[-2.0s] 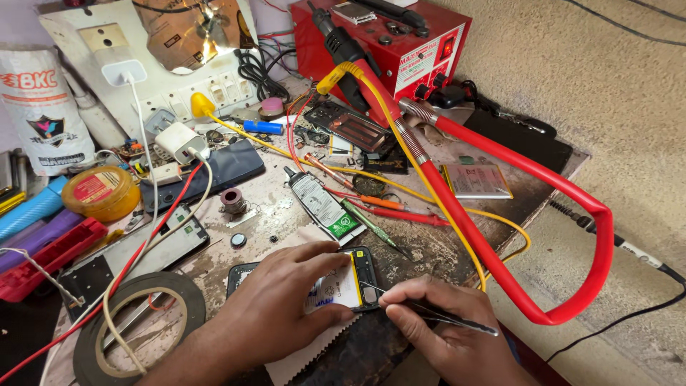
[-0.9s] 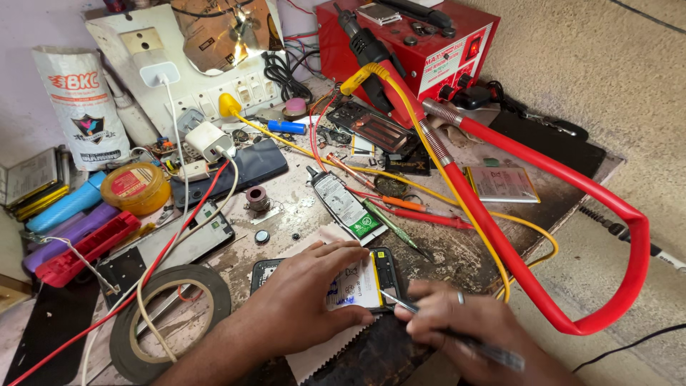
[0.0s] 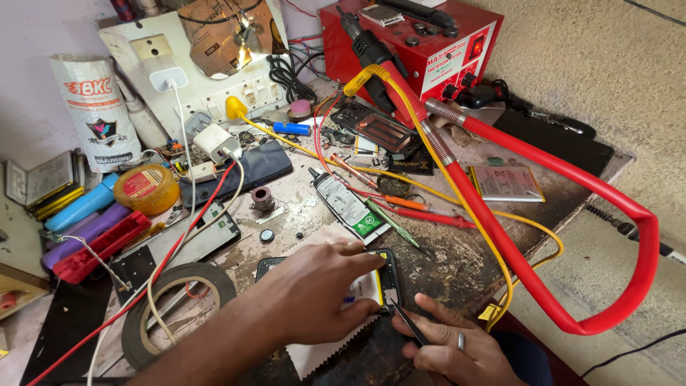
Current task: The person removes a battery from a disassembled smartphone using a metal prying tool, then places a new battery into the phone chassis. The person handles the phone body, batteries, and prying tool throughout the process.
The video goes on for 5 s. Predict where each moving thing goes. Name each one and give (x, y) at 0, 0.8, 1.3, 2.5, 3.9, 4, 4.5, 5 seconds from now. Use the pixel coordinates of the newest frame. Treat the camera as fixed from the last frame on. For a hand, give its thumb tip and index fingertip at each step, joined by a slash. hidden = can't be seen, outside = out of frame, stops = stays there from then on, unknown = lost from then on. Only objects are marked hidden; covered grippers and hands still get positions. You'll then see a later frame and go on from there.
opened smartphone chassis: (359, 281) (327, 285) (295, 281) (352, 286) (346, 280) (345, 279) (353, 287) (342, 282)
white battery with yellow edge: (364, 286) hidden hidden (361, 288) (357, 274) (356, 272) (321, 255) (311, 251)
metal tweezers: (416, 331) (411, 328) (411, 327) (443, 294) hidden hidden hidden (403, 250)
left hand: (368, 308)/(380, 262) (360, 304)/(373, 260) (367, 322)/(376, 272) (365, 312)/(373, 224) (302, 308)/(300, 228) (304, 307)/(302, 228) (332, 318)/(322, 229) (328, 316)/(318, 238)
right hand: (428, 358)/(412, 339) (425, 360)/(422, 359) (411, 362)/(425, 358) (419, 315)/(414, 272) (394, 303)/(386, 237) (396, 298)/(386, 232) (333, 280)/(322, 209) (352, 288)/(348, 269)

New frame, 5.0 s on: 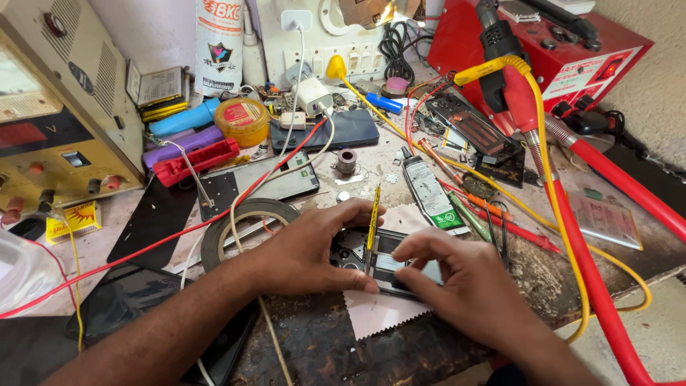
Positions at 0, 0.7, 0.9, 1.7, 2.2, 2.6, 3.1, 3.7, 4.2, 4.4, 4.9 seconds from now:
opened smartphone chassis: (394, 266) (397, 267) (403, 266) (393, 264) (384, 258) (393, 264) (382, 256) (377, 256) (397, 268) (396, 268) (402, 270)
left hand: (373, 293)/(379, 217) (367, 289)/(366, 216) (370, 290)/(367, 215) (360, 283)/(380, 209) (366, 291)/(376, 214) (370, 293)/(377, 213) (363, 287)/(377, 210) (364, 292)/(376, 215) stops
right hand: (400, 275)/(400, 256) (408, 244)/(416, 228) (437, 198)/(422, 184) (374, 265)/(382, 255) (390, 259)/(403, 259) (408, 251)/(396, 245) (377, 268)/(375, 262) (381, 255)/(388, 246) (405, 225)/(397, 218) (404, 219)/(400, 221) (524, 220)/(524, 222)

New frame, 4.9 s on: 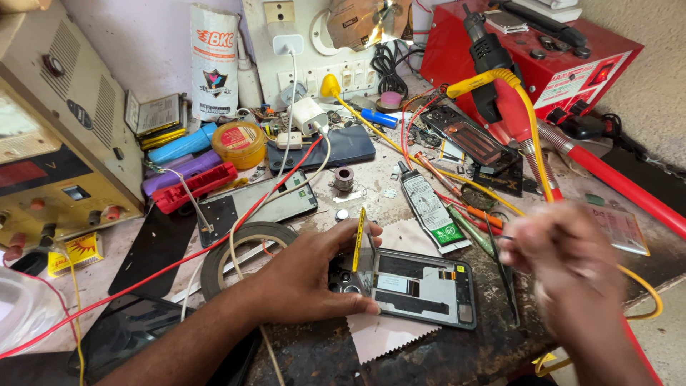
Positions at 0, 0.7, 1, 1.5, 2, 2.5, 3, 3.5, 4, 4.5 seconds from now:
opened smartphone chassis: (405, 285) (403, 287) (403, 286) (392, 286) (387, 289) (397, 285) (405, 288) stops
white and green glue tube: (431, 209) (431, 209) (431, 209) (431, 209) (431, 209) (431, 209) (431, 209) (431, 209) (431, 209) (416, 160)
right hand: (526, 228)/(526, 230) (549, 316)/(552, 299) (478, 318)/(476, 288) (381, 246)/(378, 228) (386, 254)/(394, 244) (441, 277)/(443, 271) (601, 333)/(599, 329) (573, 344)/(564, 333) (475, 266)/(474, 251) (416, 128)/(435, 109)

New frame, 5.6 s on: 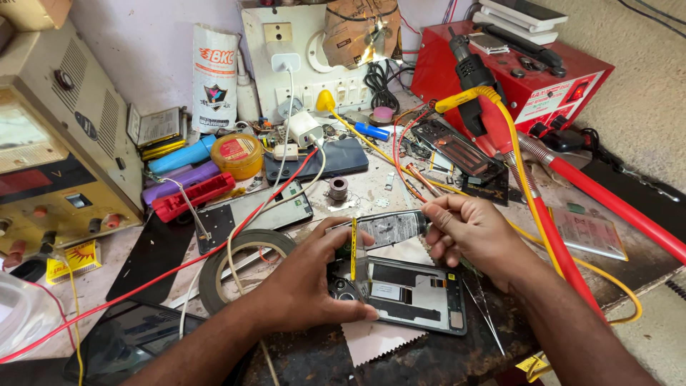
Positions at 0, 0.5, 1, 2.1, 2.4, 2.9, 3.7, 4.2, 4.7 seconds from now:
white and green glue tube: (388, 228) (389, 229) (388, 229) (476, 179) (445, 221) (440, 225) (437, 230) (428, 230) (443, 237)
left hand: (372, 321)/(370, 245) (371, 318)/(373, 243) (371, 319)/(369, 243) (370, 319)/(370, 239) (374, 318)/(374, 238) (373, 320)/(377, 232) stops
right hand: (431, 206)/(424, 222) (428, 212)/(420, 205) (437, 226)/(425, 205) (446, 202)/(454, 192) (422, 245)/(427, 242) (417, 245)/(421, 238) (418, 250)/(417, 244) (406, 249)/(410, 245) (421, 247)/(424, 240)

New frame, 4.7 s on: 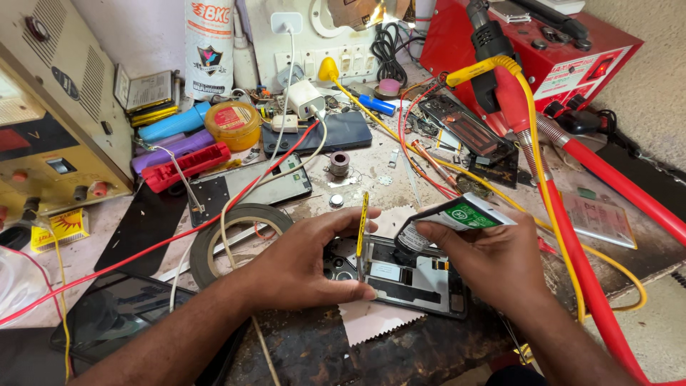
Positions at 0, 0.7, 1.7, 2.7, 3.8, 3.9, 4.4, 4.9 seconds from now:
white and green glue tube: (450, 220) (447, 216) (488, 231) (469, 229) (530, 228) (492, 243) (453, 259) (482, 270)
right hand: (423, 229)/(426, 222) (407, 235)/(410, 226) (445, 245)/(456, 232) (423, 242)/(431, 233) (469, 238)/(477, 230) (436, 256)/(440, 246) (405, 270)/(405, 257) (434, 277)/(435, 264)

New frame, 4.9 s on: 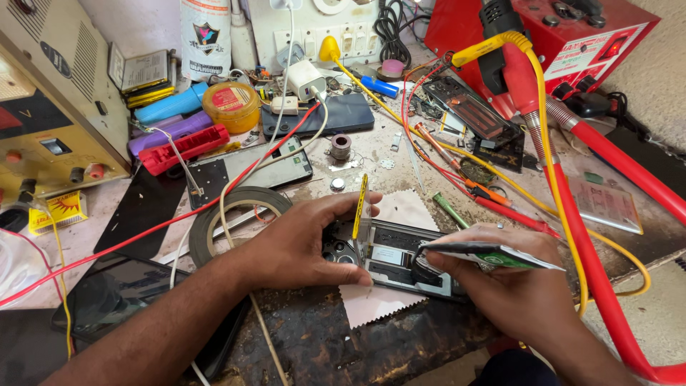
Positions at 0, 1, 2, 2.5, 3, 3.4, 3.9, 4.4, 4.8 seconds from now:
white and green glue tube: (485, 255) (480, 255) (521, 267) (602, 189) (519, 209) (458, 210) (468, 213) (527, 225) (512, 228)
right hand: (435, 262)/(437, 249) (427, 263)/(429, 246) (471, 273)/(472, 259) (659, 180)/(585, 162) (498, 210)/(508, 192) (424, 221)/(435, 196) (435, 223)/(443, 208) (487, 233)/(494, 215) (477, 236)/(484, 220)

